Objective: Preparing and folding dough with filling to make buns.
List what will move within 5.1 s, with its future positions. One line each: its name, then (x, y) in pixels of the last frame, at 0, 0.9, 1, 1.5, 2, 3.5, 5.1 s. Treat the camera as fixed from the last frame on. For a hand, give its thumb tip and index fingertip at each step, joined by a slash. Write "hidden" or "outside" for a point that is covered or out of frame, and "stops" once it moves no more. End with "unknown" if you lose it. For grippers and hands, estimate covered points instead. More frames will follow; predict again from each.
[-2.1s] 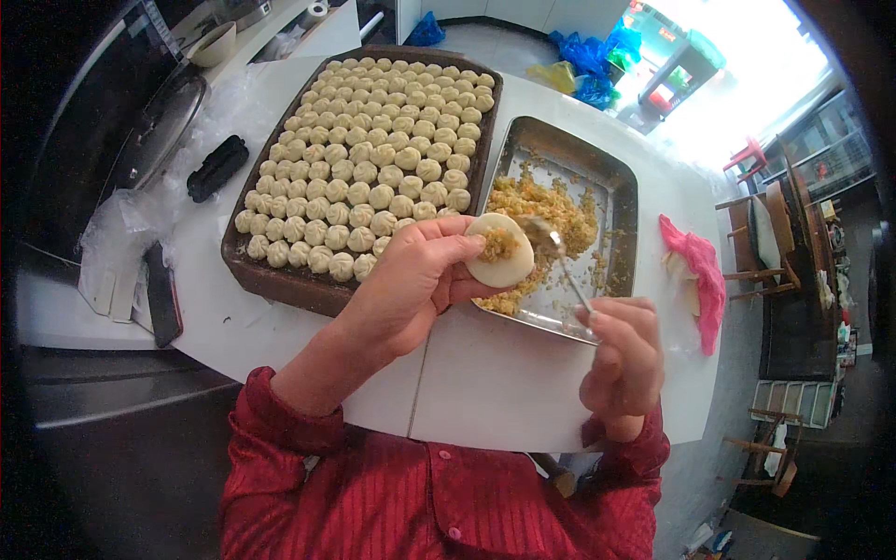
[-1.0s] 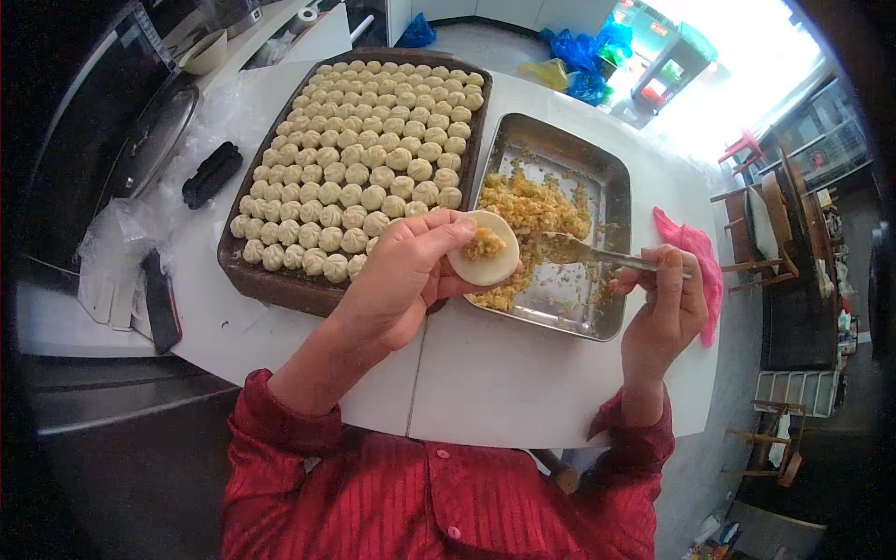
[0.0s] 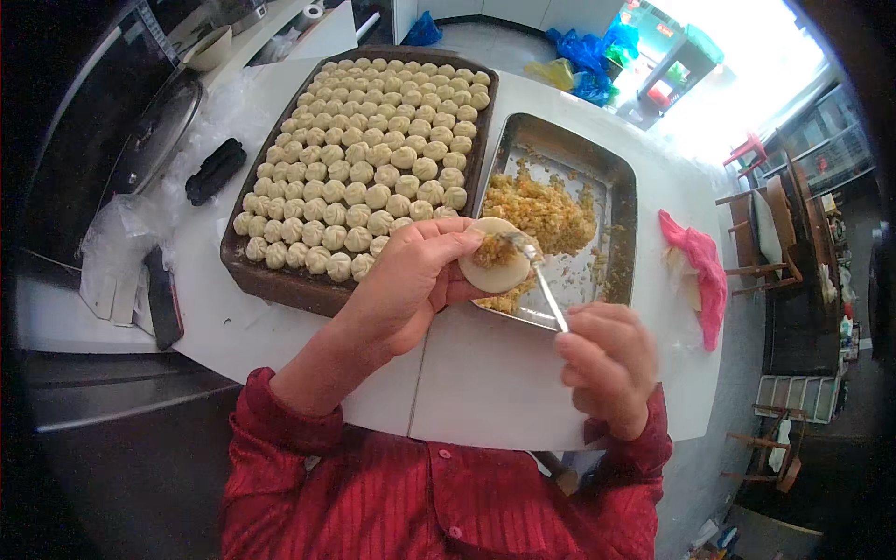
round dough wrapper with filling (bun): (494, 255) (490, 257) (491, 257) (492, 254) (501, 268) (508, 283) (522, 313)
metal spoon: (542, 281) (611, 232) (609, 229) (616, 222) stops
left hand: (478, 233)/(503, 235) (488, 232)/(503, 239) (489, 233)/(507, 240) (489, 230)/(507, 236) (498, 248)/(512, 248) (511, 272)/(523, 254) (519, 292)/(526, 287)
right hand: (564, 364)/(581, 329) (651, 232)/(635, 232) (651, 220)/(635, 223) (664, 208)/(674, 196) (543, 258)/(537, 245) (536, 293)/(535, 272) (540, 298)/(558, 277)

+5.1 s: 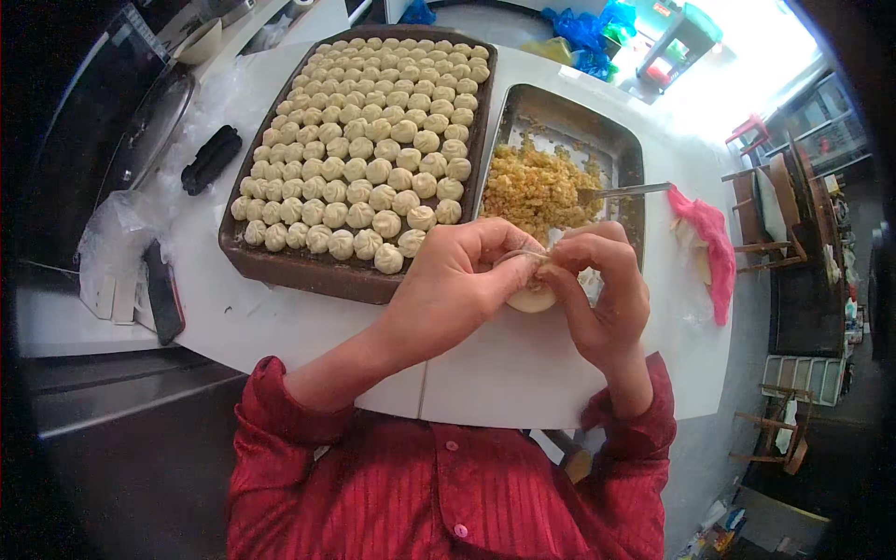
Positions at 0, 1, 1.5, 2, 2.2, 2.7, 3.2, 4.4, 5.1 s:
round dough wrapper with filling (bun): (533, 284) (535, 281) (541, 276) (539, 282) (541, 282) (545, 274) (551, 292) (556, 284) (569, 269)
left hand: (530, 262)/(536, 258) (533, 257)/(534, 248) (533, 258)/(542, 245) (529, 269)/(538, 257) (535, 267)/(540, 255) (530, 261)/(539, 242) (533, 279)/(548, 263) (534, 282)/(546, 270) (547, 303)/(555, 248)
right hand: (551, 269)/(570, 245) (554, 267)/(570, 238) (560, 272)/(574, 272) (554, 269)/(566, 261) (557, 266)/(574, 257) (568, 270)/(580, 271) (556, 297)/(571, 291) (552, 297)/(574, 295) (582, 265)/(615, 261)

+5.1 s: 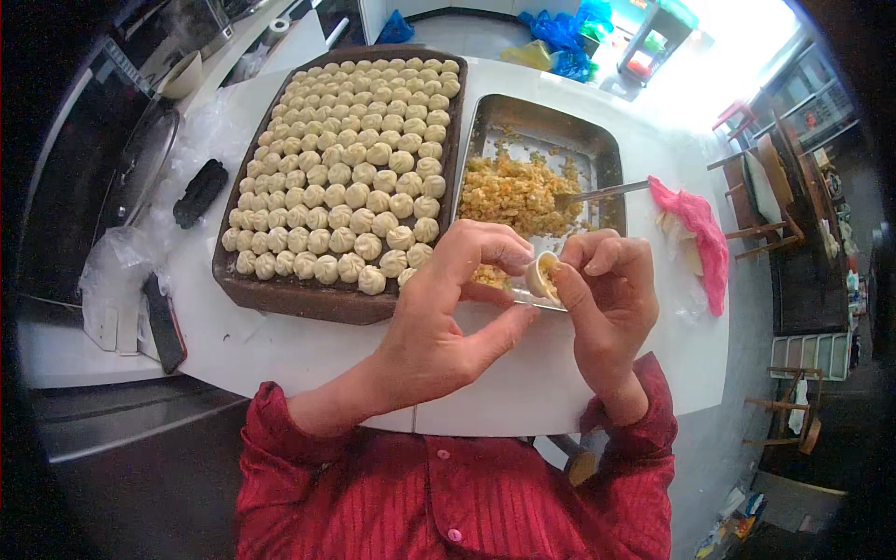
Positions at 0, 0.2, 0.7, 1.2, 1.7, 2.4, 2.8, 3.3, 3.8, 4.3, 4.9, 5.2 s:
round dough wrapper with filling (bun): (543, 277) (539, 282) (536, 292) (530, 284) (526, 277) (522, 278) (516, 272) (495, 252) (516, 270) (526, 276) (514, 273) (524, 276)
left hand: (525, 312)/(526, 258) (517, 307)/(527, 261) (511, 306)/(527, 267) (520, 304)/(518, 256) (522, 299)/(518, 257) (511, 299)/(521, 254) (512, 291)/(512, 250) (496, 272)/(493, 231) (507, 289)/(510, 249) (520, 297)/(520, 253) (505, 280)/(503, 257) (506, 282)/(512, 272)
right hand: (558, 272)/(590, 264) (552, 276)/(585, 274) (548, 286)/(570, 264) (545, 278)/(562, 257) (551, 275)/(576, 266) (530, 276)/(559, 255) (576, 252)/(596, 229) (561, 251)/(563, 235) (527, 273)/(536, 255) (543, 271)/(558, 267) (525, 287)/(532, 278) (533, 296)/(531, 283)

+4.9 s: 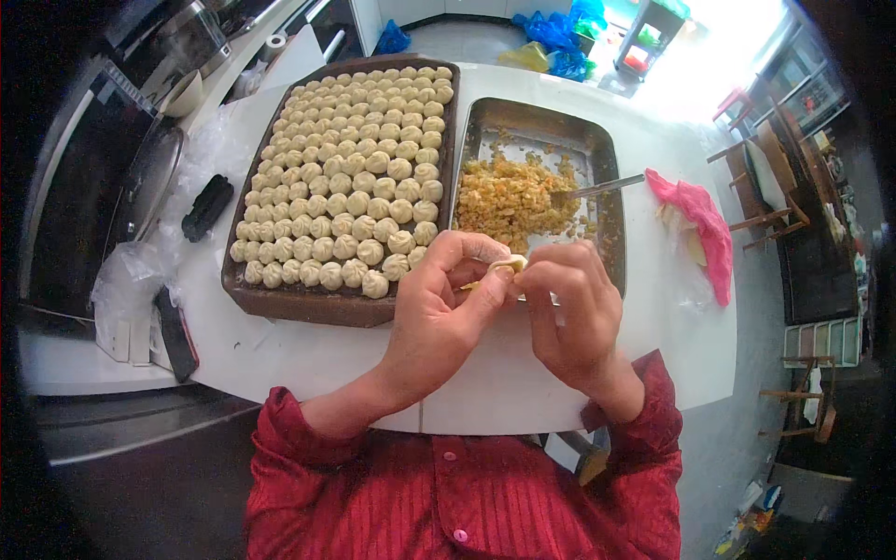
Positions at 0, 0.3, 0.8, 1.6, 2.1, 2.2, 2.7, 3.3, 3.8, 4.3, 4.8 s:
round dough wrapper with filling (bun): (512, 269) (522, 272) (532, 269) (522, 267) (518, 275) (517, 273) (526, 275) (519, 280) (530, 278) (517, 274) (511, 278)
left hand: (504, 277)/(501, 254) (505, 279)/(510, 268) (514, 292)/(516, 253) (519, 285)/(516, 248) (517, 285)/(516, 261) (517, 284)/(514, 259) (524, 305)/(523, 257) (516, 297)/(522, 261) (526, 304)/(526, 253) (513, 294)/(516, 253) (511, 296)/(515, 263)
right hand: (524, 282)/(529, 272) (532, 291)/(528, 277) (544, 268)/(561, 247) (546, 273)/(549, 271) (534, 274)/(546, 250) (535, 270)/(544, 253) (551, 269)/(567, 271) (539, 273)/(557, 262) (550, 265)/(566, 260) (544, 274)/(557, 270) (535, 277)/(548, 269)

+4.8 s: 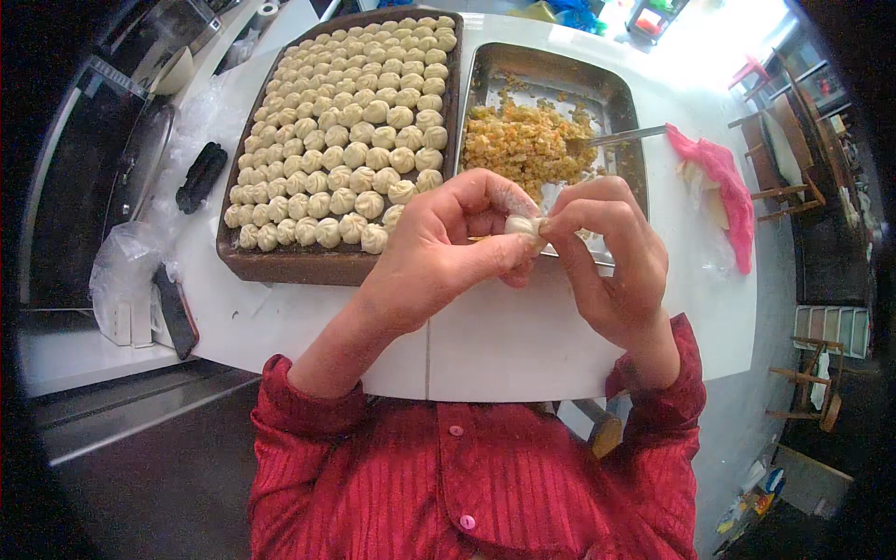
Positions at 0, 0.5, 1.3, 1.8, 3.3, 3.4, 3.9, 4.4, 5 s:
round dough wrapper with filling (bun): (525, 228) (532, 219) (529, 215) (531, 212) (521, 269) (524, 251) (524, 244) (545, 227) (539, 233)
left hand: (525, 248)/(529, 213) (529, 241)/(525, 197) (518, 222)/(527, 193) (524, 230)/(529, 187) (526, 239)/(530, 278) (520, 212)/(529, 260) (513, 202)/(532, 238) (533, 220)/(549, 240) (538, 230)/(543, 252)
right hand: (551, 228)/(566, 218) (563, 221)/(579, 224) (560, 220)/(574, 210) (557, 224)/(577, 215) (547, 314)/(570, 199) (545, 294)/(576, 193) (523, 268)/(536, 215) (536, 249)/(554, 205) (537, 246)/(551, 209)

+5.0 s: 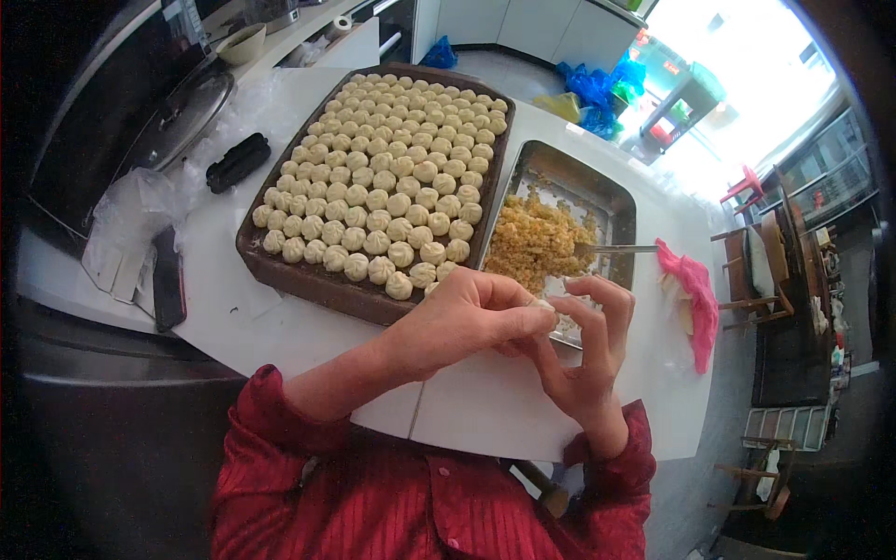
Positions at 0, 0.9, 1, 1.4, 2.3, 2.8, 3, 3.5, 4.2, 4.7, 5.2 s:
left hand: (547, 313)/(543, 331) (544, 339)/(543, 332) (543, 339)/(542, 333) (547, 343)/(546, 343) (542, 343)/(546, 332) (539, 339)/(539, 332) (541, 339)/(536, 339) (539, 342)/(542, 333) (541, 337)/(531, 344) (544, 341)/(542, 341) (535, 305)/(546, 316)
right hand: (536, 325)/(558, 298) (532, 333)/(550, 300) (531, 333)/(550, 299) (531, 340)/(537, 304) (525, 337)/(545, 302) (529, 334)/(548, 301) (527, 339)/(542, 302) (524, 341)/(546, 303) (524, 340)/(543, 304) (523, 343)/(541, 308) (535, 327)/(557, 295)

